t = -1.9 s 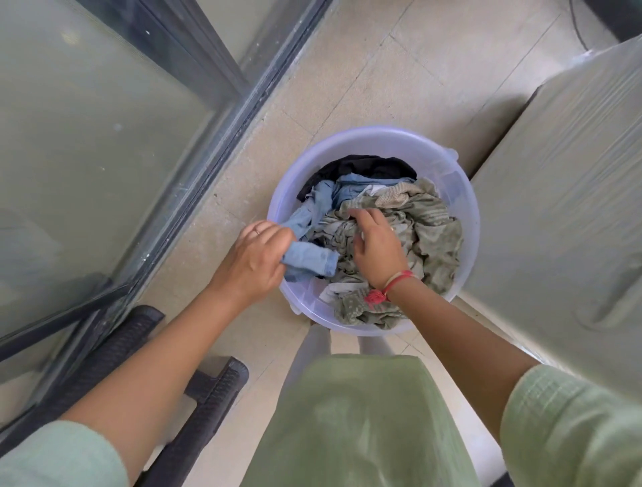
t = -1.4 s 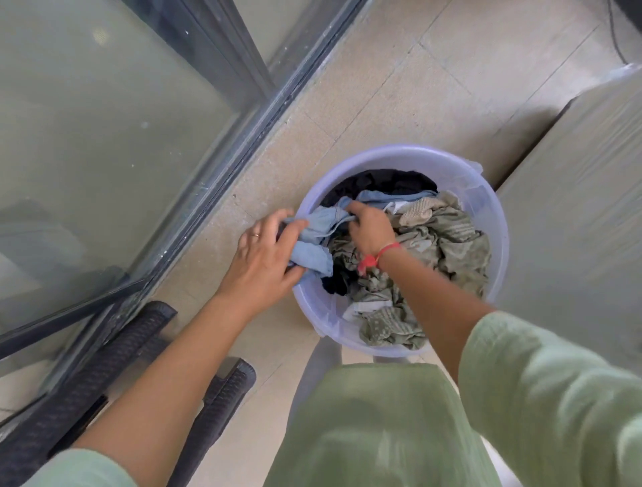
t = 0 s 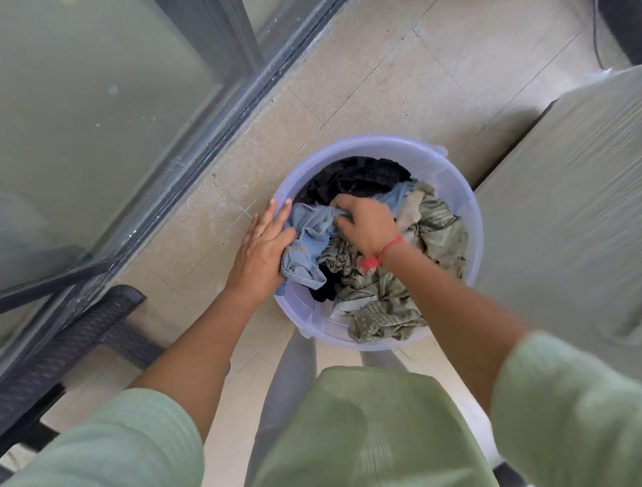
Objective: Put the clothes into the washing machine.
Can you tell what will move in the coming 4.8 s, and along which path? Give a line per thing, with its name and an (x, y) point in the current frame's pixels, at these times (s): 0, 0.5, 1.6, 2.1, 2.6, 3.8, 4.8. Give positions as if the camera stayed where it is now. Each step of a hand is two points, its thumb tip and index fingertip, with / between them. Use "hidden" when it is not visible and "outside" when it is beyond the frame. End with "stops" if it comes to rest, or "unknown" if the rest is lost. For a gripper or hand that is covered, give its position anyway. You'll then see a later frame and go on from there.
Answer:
blue denim shirt: (316, 231) (339, 245) (321, 245) (328, 224) (338, 245) (346, 237) (322, 225)
left hand: (292, 258)/(293, 244) (288, 278)/(285, 251) (273, 259)/(284, 251) (306, 258)/(301, 228) (307, 280)/(299, 247) (302, 254)/(318, 214) (295, 253)/(286, 223)
right hand: (338, 216)/(335, 210) (311, 278)/(321, 275) (342, 202)/(346, 207) (335, 238)/(344, 250) (339, 295)/(346, 299) (301, 181)/(316, 161) (327, 159)/(367, 135)

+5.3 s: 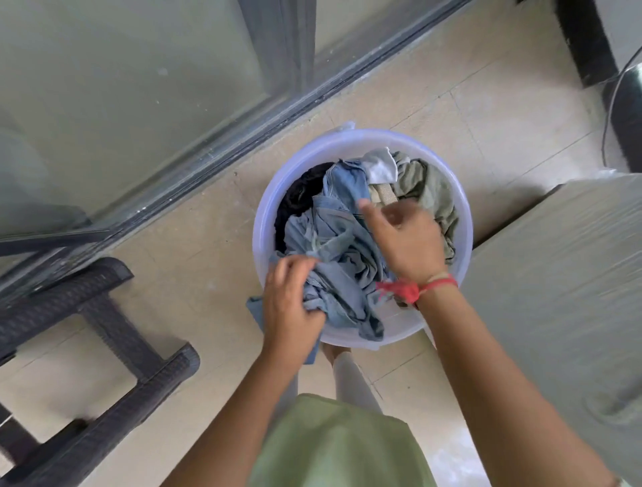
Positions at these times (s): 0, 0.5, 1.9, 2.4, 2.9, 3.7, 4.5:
blue denim shirt: (336, 251) (322, 250) hidden (347, 248) (360, 245) (294, 390) hidden
left hand: (311, 299)/(321, 261) (312, 341)/(291, 272) unknown
right hand: (345, 211)/(355, 231) (333, 273)/(341, 260) unknown

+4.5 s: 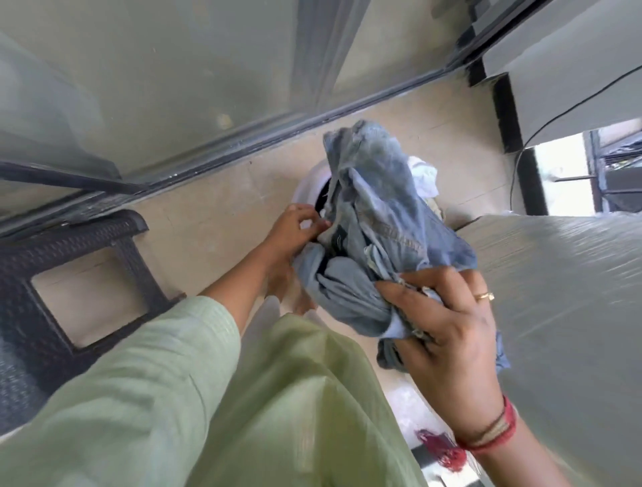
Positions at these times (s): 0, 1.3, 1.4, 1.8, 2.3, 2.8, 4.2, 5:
blue denim shirt: (381, 241) (325, 240) (321, 240) (330, 225) (332, 233) (484, 314) hidden outside

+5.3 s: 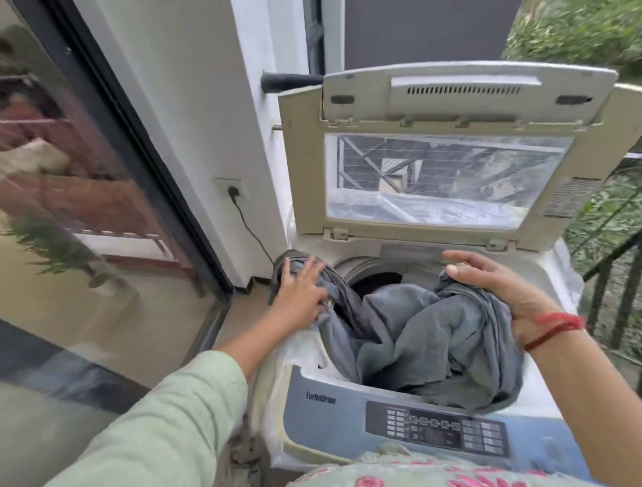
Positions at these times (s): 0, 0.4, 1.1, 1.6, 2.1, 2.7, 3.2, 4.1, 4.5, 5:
blue denim shirt: (421, 336) (428, 322) (508, 337) (419, 320) (424, 338) (401, 347) (386, 360) stops
white garment: (151, 421) (151, 421) (151, 421) (151, 421) (151, 421) (151, 421) (151, 421) (151, 421) (151, 421) (178, 421)
beige garment: (201, 397) (201, 397) (201, 397) (201, 397) (201, 397) (201, 397) (201, 397) (201, 397) (201, 397) (211, 468)
left hand: (323, 303)/(321, 299) (319, 274)/(317, 271) (469, 333)/(465, 309) (373, 234)/(387, 222) (370, 349)/(370, 348) (364, 339)/(365, 319) (365, 329)/(359, 302) outside outside/(139, 479) (151, 464)/(152, 461)
right hand: (453, 275)/(438, 256) (512, 256)/(493, 241) (517, 257)/(537, 251) (478, 334)/(486, 322) (475, 382)/(460, 382) (433, 381)/(425, 347) (419, 322)/(429, 291) (153, 449)/(151, 428) (188, 453)/(201, 427) (223, 450)/(224, 454)

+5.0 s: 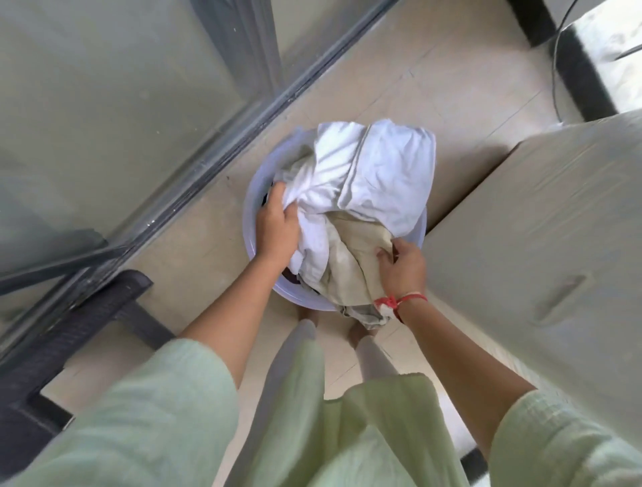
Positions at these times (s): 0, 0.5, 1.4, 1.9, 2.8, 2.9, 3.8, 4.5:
white garment: (361, 179) (289, 190) (181, 254) (192, 289) hidden hidden hidden hidden
beige garment: (356, 259) (373, 217) (343, 218) hidden hidden hidden hidden hidden
left hand: (283, 202)/(282, 193) (244, 229)/(250, 212) (117, 277)/(122, 263) unknown
right hand: (385, 253)/(382, 256) (305, 227)/(301, 166) (351, 244)/(373, 233) unknown

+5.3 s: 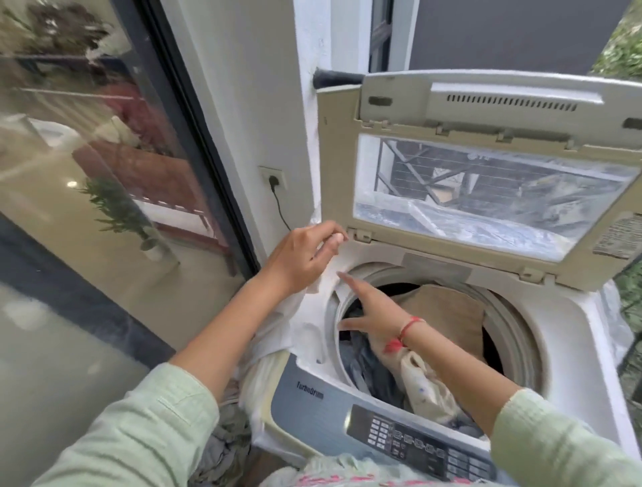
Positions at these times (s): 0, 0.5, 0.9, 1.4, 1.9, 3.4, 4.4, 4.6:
white garment: (281, 321) (261, 284) (402, 251) (468, 296) (427, 306) (409, 374) (425, 361) (425, 361)
left hand: (340, 236)/(342, 239) (232, 264)/(209, 240) (343, 216)/(336, 212) (410, 232)/(413, 225) (385, 287)/(374, 270) (368, 408)/(389, 366) (274, 330)/(270, 313) (181, 387)/(178, 377)
right hand: (337, 323)/(339, 274) (277, 237)/(271, 231) (529, 159)/(527, 166) (557, 294)/(563, 288) (494, 346)/(491, 342) (425, 427)/(421, 373) (309, 343)/(312, 312) (220, 366)/(220, 343)

